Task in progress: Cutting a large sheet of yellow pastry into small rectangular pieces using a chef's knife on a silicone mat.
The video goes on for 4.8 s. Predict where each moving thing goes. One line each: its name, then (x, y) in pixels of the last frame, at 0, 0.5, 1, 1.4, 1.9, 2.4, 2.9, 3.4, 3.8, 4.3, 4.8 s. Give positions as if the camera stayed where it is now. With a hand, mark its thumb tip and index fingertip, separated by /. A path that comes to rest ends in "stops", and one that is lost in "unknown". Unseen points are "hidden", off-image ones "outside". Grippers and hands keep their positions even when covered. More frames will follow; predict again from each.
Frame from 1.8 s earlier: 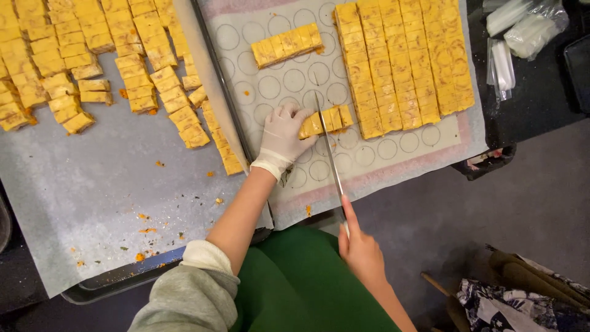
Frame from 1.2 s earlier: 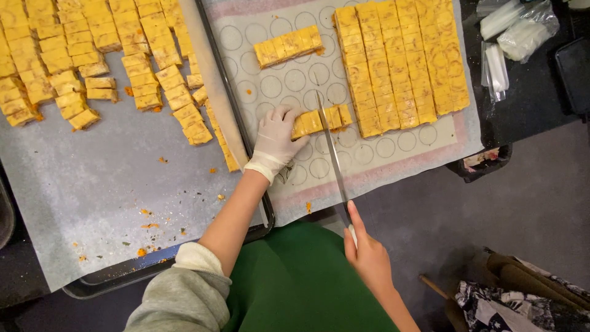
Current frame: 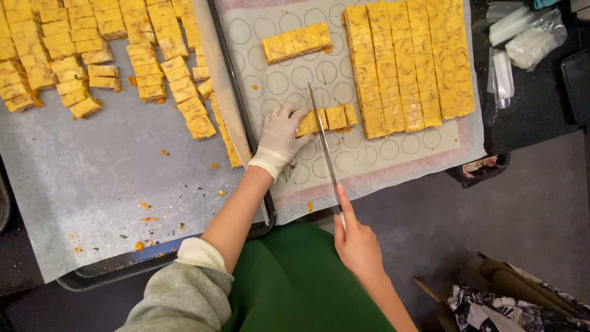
chef's knife with white handle: (331, 170) (325, 155) (339, 201) (334, 196) (331, 196) (320, 168) (321, 172) (320, 164) (329, 196) stops
left hand: (312, 137)/(309, 110) (311, 135)/(308, 110) (300, 141)/(294, 116) (304, 141)/(294, 116) (304, 140)/(294, 115) (303, 142)/(299, 117) (302, 140)/(298, 118) (302, 143)/(297, 118) (300, 142)/(297, 115) (301, 146)/(297, 120) (299, 135)/(290, 111)
right hand: (337, 221)/(342, 188) (330, 206)/(336, 174) (346, 254)/(351, 221) (340, 252)/(346, 220) (338, 251)/(343, 219) (327, 220)/(330, 186) (327, 221)/(328, 186) (327, 217)/(330, 183) (336, 246)/(340, 215) (335, 242)/(340, 210) (334, 241)/(335, 208)

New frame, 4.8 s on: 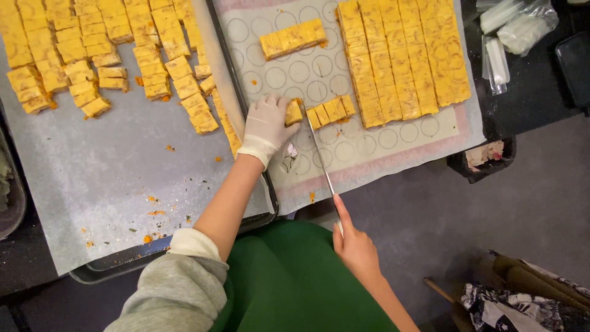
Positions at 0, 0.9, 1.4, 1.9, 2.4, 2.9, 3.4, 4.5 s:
chef's knife with white handle: (328, 181) (314, 168) (312, 168) (313, 161) (311, 153) (380, 178) (457, 139) (384, 166)
short sliced yellow pastry strip: (321, 113) (320, 114) (321, 114) (322, 112) (320, 114) (319, 115) (332, 107) (324, 113)
left hand: (298, 127)/(289, 104) (296, 134)/(288, 109) (296, 134)/(288, 112) (296, 139)/(289, 115) (296, 135)/(287, 111) (299, 131)/(287, 110) (363, 94)/(289, 105) (342, 139)/(304, 80)
right hand: (336, 227)/(336, 195) (323, 219)/(326, 186) (320, 214)/(321, 180) (321, 209)/(321, 176) (322, 206)/(321, 172) (409, 241)/(406, 204) (491, 186)/(476, 151) (403, 188)/(402, 166)

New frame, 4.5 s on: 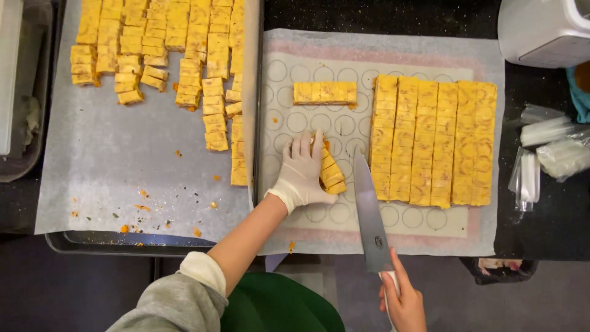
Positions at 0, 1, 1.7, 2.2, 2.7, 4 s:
chef's knife with white handle: (374, 240) (371, 258) (371, 262) (350, 260) (240, 214) (212, 236)
short sliced yellow pastry strip: (329, 168) (354, 218) (352, 213) (351, 213) (188, 161) (53, 122)
left hand: (338, 199)/(320, 131) (349, 246)/(351, 186) (351, 242)/(343, 181) (352, 245)/(342, 180) (222, 191)/(194, 125) (200, 152)/(199, 105)
right hand: (385, 272)/(393, 246) (385, 296)/(389, 268) (385, 301)/(388, 273) (363, 296)/(366, 268) (254, 250)/(257, 215) (187, 280)/(193, 274)

